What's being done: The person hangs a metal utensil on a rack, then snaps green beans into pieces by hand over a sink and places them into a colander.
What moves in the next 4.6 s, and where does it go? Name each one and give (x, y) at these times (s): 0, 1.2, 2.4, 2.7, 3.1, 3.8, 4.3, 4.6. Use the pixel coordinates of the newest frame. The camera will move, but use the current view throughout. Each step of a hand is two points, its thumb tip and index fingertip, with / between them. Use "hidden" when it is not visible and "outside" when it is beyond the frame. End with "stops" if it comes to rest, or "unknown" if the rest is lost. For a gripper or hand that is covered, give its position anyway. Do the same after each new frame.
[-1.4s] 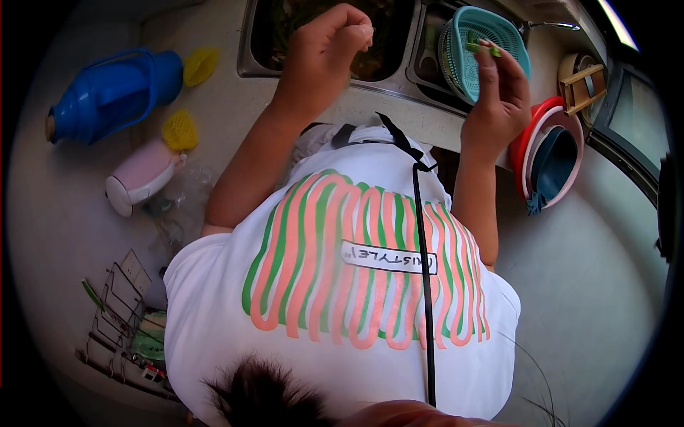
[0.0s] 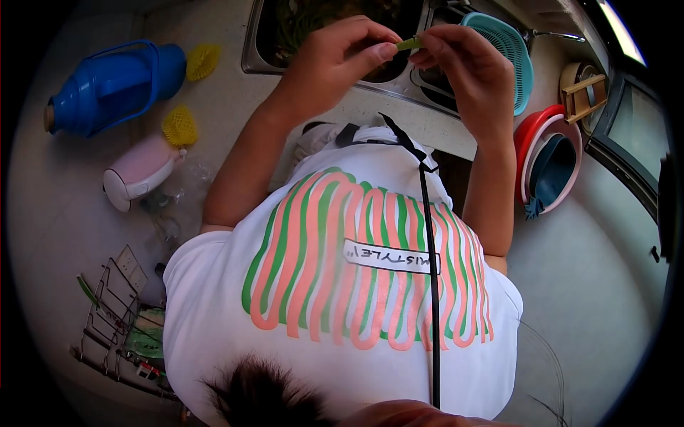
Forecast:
long green bean: (387, 47) (370, 50) (352, 22) (361, 33) (367, 43) (384, 49) (390, 42) (388, 51)
left hand: (391, 54)/(396, 44) (383, 58)/(384, 43) (382, 34)/(383, 26) (395, 43)/(388, 38) (397, 44)/(394, 40) (393, 65)/(394, 2) (392, 53)/(390, 34) (390, 56)/(394, 42)
right hand: (432, 48)/(422, 31) (418, 55)/(404, 38) (405, 62)/(408, 45) (409, 58)/(411, 42) (419, 62)/(418, 46) (429, 65)/(432, 36) (425, 54)/(417, 39) (415, 59)/(413, 47)

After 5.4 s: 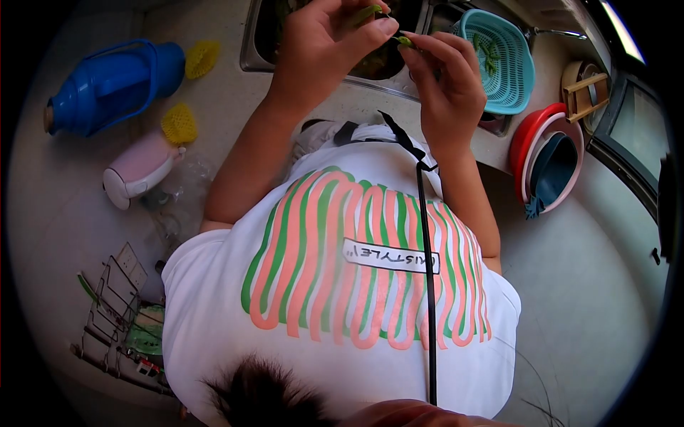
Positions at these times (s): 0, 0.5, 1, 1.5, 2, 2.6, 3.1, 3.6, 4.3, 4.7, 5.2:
long green bean: (366, 14) (375, 35) (381, 42) (390, 39) (386, 31) (374, 62) (363, 17) (362, 24) (341, 8) hidden hidden
short green bean piece: hidden hidden hidden hidden hidden (399, 25) (402, 24) (395, 30) (475, 43) (445, 45) (423, 41)
left hand: (372, 19)/(382, 7) (392, 38)/(390, 33) (378, 27)/(394, 26) (397, 32)/(404, 4) (380, 40)/(382, 25) outside (393, 22)/(388, 23) (384, 30)/(378, 21) (367, 6)/(357, 14) (425, 45)/(421, 24) (386, 16)/(385, 14)
right hand: (406, 56)/(411, 43) (409, 55)/(414, 41) (516, 75)/(534, 67) (413, 49)/(409, 33) (417, 39)/(412, 24) (407, 41)/(412, 33) (408, 42)/(410, 29) (401, 38)/(401, 27) (495, 63)/(494, 45) (469, 65)/(468, 46) (447, 60)/(447, 44)

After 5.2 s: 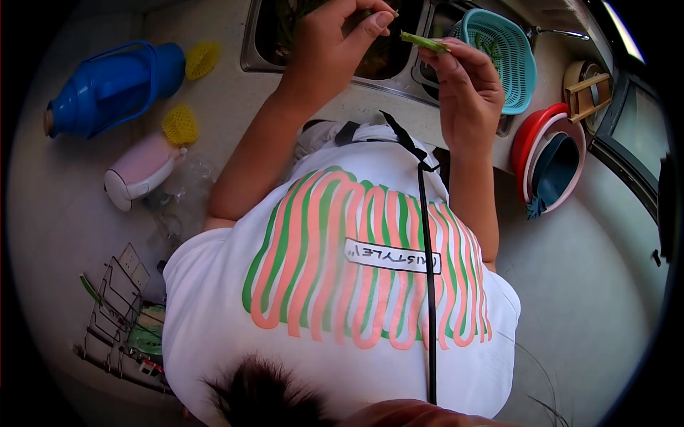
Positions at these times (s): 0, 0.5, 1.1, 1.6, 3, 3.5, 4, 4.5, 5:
long green bean: hidden hidden (389, 32) (384, 38) hidden (353, 29) (364, 32) (355, 19) (372, 32)
left hand: (387, 17)/(386, 15) (386, 13)/(384, 17) (382, 37)/outside (382, 43)/(383, 31) (364, 2)/outside (381, 35)/(376, 28) (385, 36)/(380, 33) (377, 29)/outside (379, 39)/(388, 7)
right hand: (449, 63)/(449, 46) (457, 64)/(456, 43) (434, 51)/(438, 25) (411, 46)/(411, 32) (409, 49)/(407, 34) (398, 52)/(396, 37) (412, 57)/(409, 42) (499, 68)/(513, 54) (407, 48)/(404, 32)

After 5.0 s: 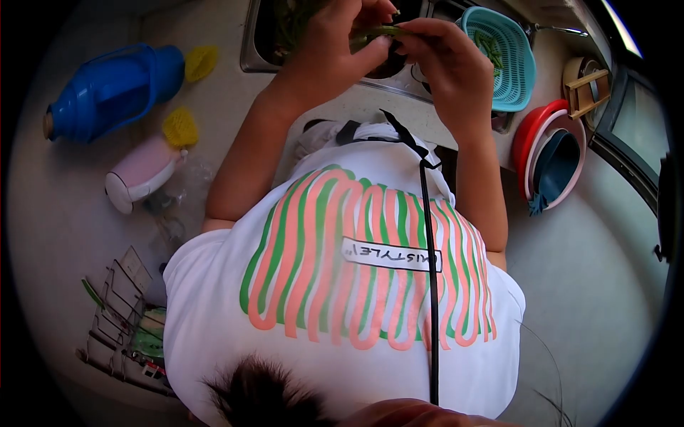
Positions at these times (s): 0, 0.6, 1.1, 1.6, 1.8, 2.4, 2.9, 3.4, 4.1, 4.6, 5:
long green bean: (374, 31) (369, 40) (375, 38) (380, 32) (372, 54) (361, 24) (362, 29) (372, 32) (337, 29) (374, 38) (390, 28)
left hand: (382, 38)/(390, 6) (387, 38)/(392, 28) (389, 39)/(392, 29) (391, 29)/(395, 23) (385, 19)/(392, 15) (384, 28)/(387, 24) (390, 36)/(384, 30) (400, 39)/(392, 36) outside outside (380, 34)/(387, 26)
right hand: (409, 46)/(406, 31) (413, 48)/(413, 32) (415, 46)/(420, 41) (405, 43)/(414, 38) (402, 47)/(410, 42) (413, 47)/(415, 33) (405, 48)/(404, 35) (419, 54)/(416, 39) (509, 69)/(518, 58) (394, 42)/(397, 22) (421, 46)/(419, 24)

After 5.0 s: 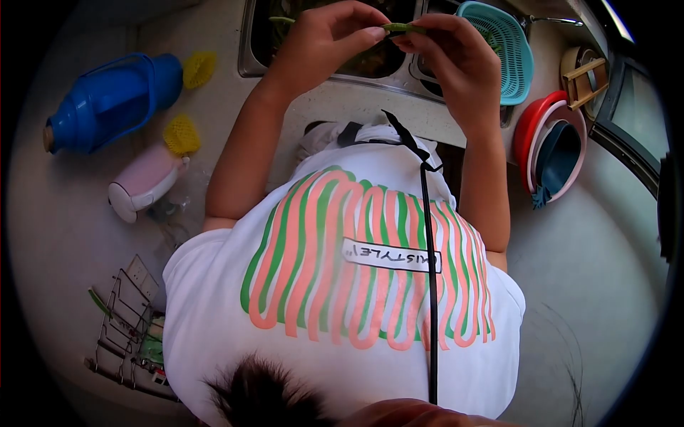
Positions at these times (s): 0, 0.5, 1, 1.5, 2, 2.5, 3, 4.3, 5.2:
long green bean: (385, 28) (358, 30) outside (361, 19) (331, 19) (370, 9) (380, 44) (386, 57) (383, 50)
left hand: (376, 34)/(382, 26) (379, 17)/(377, 19) outside (381, 31)/(376, 22) (365, 25)/(353, 23) (371, 29)/(398, 1) (394, 56)/(408, 13) (385, 66)/(399, 50) (382, 48)/(393, 40)
right hand: (417, 45)/(414, 23) (403, 38)/(406, 30) (401, 50)/(397, 32) (400, 39)/(398, 22) (437, 49)/(432, 29) (491, 43)/(492, 34) (406, 61)/(405, 39) (437, 75)/(425, 49) (409, 60)/(411, 49)

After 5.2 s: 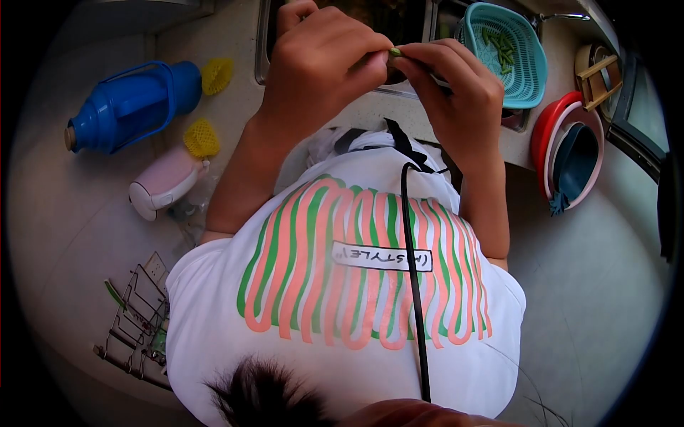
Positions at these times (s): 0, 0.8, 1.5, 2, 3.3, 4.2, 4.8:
long green bean: (379, 56) (371, 43) (362, 48) (353, 22) (370, 45) (365, 18) (355, 35)
left hand: (378, 53)/(387, 45) (386, 47)/(385, 40) (380, 52)/(376, 44) (358, 29)/(379, 11) (371, 51)/(377, 40) (365, 16)/(374, 15) (379, 45)/(374, 37)
right hand: (406, 63)/(407, 52) (405, 57)/(406, 44) (405, 63)/(404, 48) (517, 60)/(531, 50) (395, 54)/(397, 45) (390, 51)/(394, 36) (403, 51)/(399, 36)

